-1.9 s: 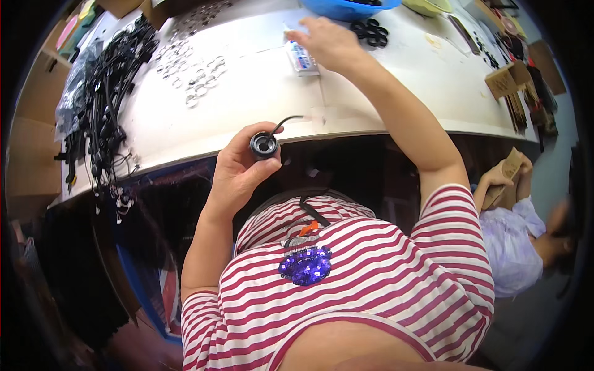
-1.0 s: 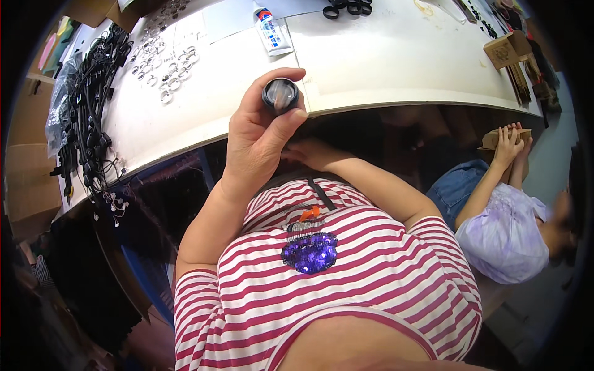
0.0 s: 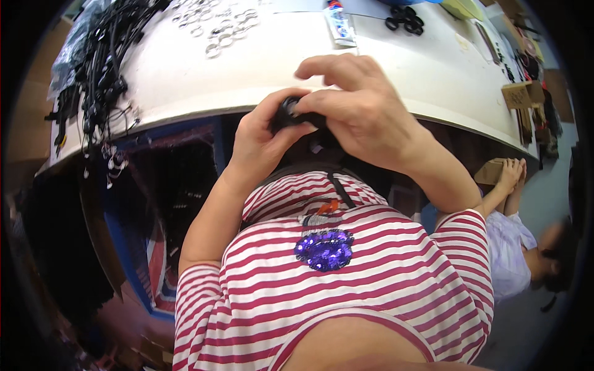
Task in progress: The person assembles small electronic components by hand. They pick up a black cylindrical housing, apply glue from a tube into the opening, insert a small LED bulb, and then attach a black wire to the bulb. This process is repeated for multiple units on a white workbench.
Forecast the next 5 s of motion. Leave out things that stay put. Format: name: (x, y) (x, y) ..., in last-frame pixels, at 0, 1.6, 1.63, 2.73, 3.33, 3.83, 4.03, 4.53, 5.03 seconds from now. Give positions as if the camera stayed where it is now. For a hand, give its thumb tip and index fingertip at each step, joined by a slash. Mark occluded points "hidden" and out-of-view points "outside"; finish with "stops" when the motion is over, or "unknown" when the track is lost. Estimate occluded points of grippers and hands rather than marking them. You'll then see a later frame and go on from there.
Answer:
black cylindrical lamp housing with cable: (290, 111) (303, 131) (301, 130) (240, 118) (301, 104) (336, 104) (337, 97) (321, 93) (336, 102)
small clear lens: hidden hidden hidden (255, 41) (312, 69) (348, 99) (339, 94) (323, 90) (340, 99)
left hand: (305, 127)/(303, 91) (318, 131)/(331, 124) (318, 130)/(330, 123) (255, 136)/(255, 94) (301, 118)/(315, 97) (341, 116)/(341, 107) (340, 109)/(345, 100) (325, 108)/(332, 97) (334, 119)/(341, 105)
right hand: (324, 114)/(311, 107) (312, 145)/(315, 144) (310, 148)/(315, 147) (263, 41)/(262, 37) (316, 74)/(317, 64) (360, 107)/(349, 83) (382, 46)/(380, 29) (389, 43)/(386, 44) (388, 75)/(382, 53)

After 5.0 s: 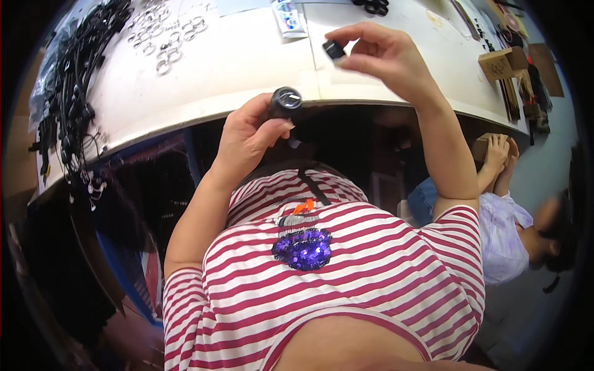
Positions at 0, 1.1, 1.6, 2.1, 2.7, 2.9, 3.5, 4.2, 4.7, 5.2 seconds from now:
black cylindrical lamp housing with cable: (285, 102) (297, 104) (282, 97) (299, 102) (304, 113) (305, 110) (319, 107) (318, 100) (480, 74) hidden
small clear lens: (290, 98) (298, 103) (285, 95) (303, 98) hidden hidden hidden hidden hidden hidden
black ring cap: (333, 50) (302, 104) (331, 63) (306, 96) (311, 116) (312, 107) (319, 106) (327, 96) hidden hidden
left hand: (284, 121)/(292, 104) (296, 130)/(298, 120) (285, 121)/(287, 104) (296, 125)/(299, 111) (301, 136)/(303, 120) (298, 137)/(301, 122) (308, 135)/(303, 118) (311, 122)/(307, 105) (202, 54)/(237, 18) (89, 152)/(86, 134)
right hand: (340, 64)/(331, 40) (309, 116)/(292, 91) (326, 73)/(318, 44) (315, 110)/(297, 79) (316, 132)/(296, 96) (314, 133)/(307, 97) (304, 142)/(305, 97) (314, 124)/(321, 97) (516, 46)/(478, 20) unknown

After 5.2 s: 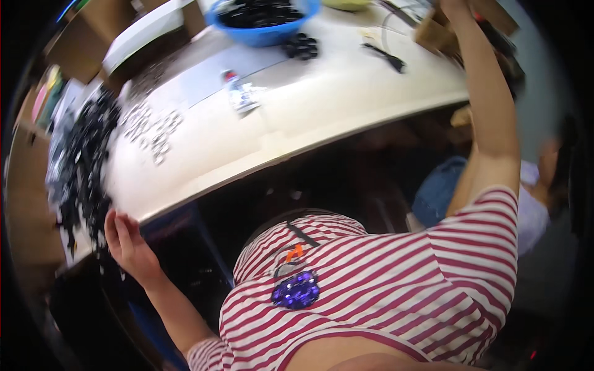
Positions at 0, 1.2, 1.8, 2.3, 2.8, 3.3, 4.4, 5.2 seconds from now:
black cylindrical lamp housing with cable: hidden hidden hidden hidden (34, 226) (211, 218) (227, 200) (253, 212)
left hand: (116, 222)/(111, 208) (62, 182)/(68, 180) (73, 183)/(70, 189) (78, 151)/(79, 152) unknown
right hand: outside (244, 100)/(237, 97) (245, 105)/(240, 104) (244, 107)/(239, 106) (243, 106)/(237, 104) (209, 234)/(190, 207) (274, 205)/(264, 192) (243, 212)/(246, 205)

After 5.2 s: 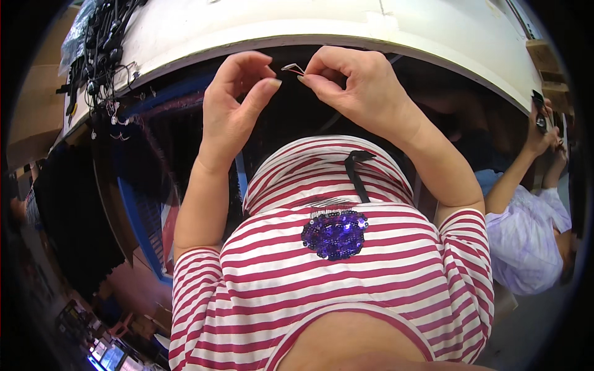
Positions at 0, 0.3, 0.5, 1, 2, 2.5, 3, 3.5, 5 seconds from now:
white glue tube: outside outside outside outside outside outside outside outside (336, 56)
black cylindrical lamp housing with cable: (325, 86) (337, 97) (344, 105) (349, 109) (356, 97) (316, 84) (274, 75) (254, 48) (276, 71)
left hand: (279, 86)/(269, 61) (277, 79)/(277, 77) (278, 79)/(282, 79) (280, 77)/(288, 82) (295, 79)/(300, 77) (287, 75)/(295, 72) (277, 78)/(290, 67) (287, 43)/(281, 43) (322, 72)/(317, 55)
right hand: (310, 82)/(316, 76) (303, 81)/(309, 83) (302, 79)/(307, 86) (309, 79)/(307, 87) (325, 87)/(322, 80) (314, 78)/(309, 68) (321, 100)/(314, 98) outside (330, 41)/(319, 46)

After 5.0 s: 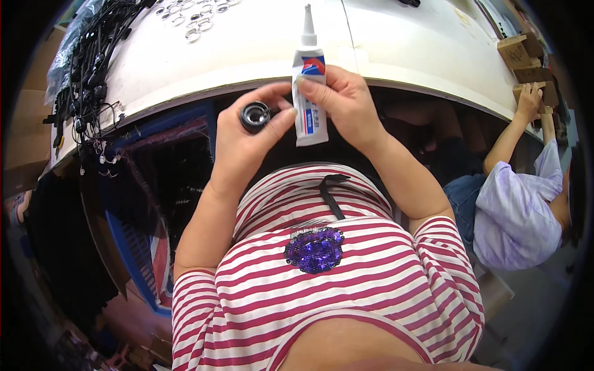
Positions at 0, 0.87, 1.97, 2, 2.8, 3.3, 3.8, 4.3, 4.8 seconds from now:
white glue tube: (310, 91) (293, 118) (369, 132) (367, 135) (334, 152) (337, 141) (338, 23) (335, 10) (335, 10)
black cylindrical lamp housing with cable: (255, 116) (251, 119) (252, 124) (254, 124) (263, 127) (254, 120) (252, 85) (249, 90) (261, 91)
left hand: (297, 115)/(292, 97) (288, 115)/(285, 101) (286, 127)/(271, 127) (287, 128)/(272, 128) (278, 135)/(272, 125) (282, 130)/(268, 120) (262, 103)/(267, 74) (260, 112)/(263, 68) (270, 111)/(263, 56)
right hand: (304, 85)/(293, 88) (286, 105)/(303, 111) (357, 92)/(364, 134) (353, 93)/(361, 136) (307, 116)/(304, 150) (295, 111)/(299, 140) outside/(327, 9) (311, 58)/(316, 60) (278, 139)/(283, 141)

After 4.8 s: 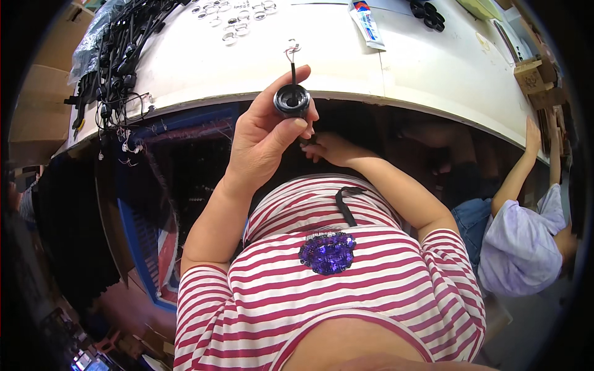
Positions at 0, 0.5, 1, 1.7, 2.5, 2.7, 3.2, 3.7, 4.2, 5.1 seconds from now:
black cylindrical lamp housing with cable: (291, 101) (306, 111) (299, 121) (286, 155) (225, 114) (223, 118) (218, 67) (240, 59) (313, 75) (304, 76)
small clear lens: hidden hidden hidden hidden hidden hidden (290, 43) (300, 52) (318, 68) (305, 73)
left hand: (305, 123)/(302, 70) (319, 138)/(318, 84) (296, 150)/(296, 107) (273, 162)/(294, 151) (223, 129)/(241, 97) (227, 136)/(236, 99) (229, 75)/(223, 50) (245, 66)/(252, 42) (324, 90)/(323, 82) (315, 89)/(316, 79)
right hand: (301, 149)/(305, 151) (298, 152)/(306, 157) (290, 154)/(286, 137) (296, 137)/(296, 133) (290, 50)/(292, 45) (277, 16)/(277, 10) (285, 39)/(293, 37) (291, 38)/(296, 36) (331, 78)/(317, 56) (415, 12)/(419, 7)

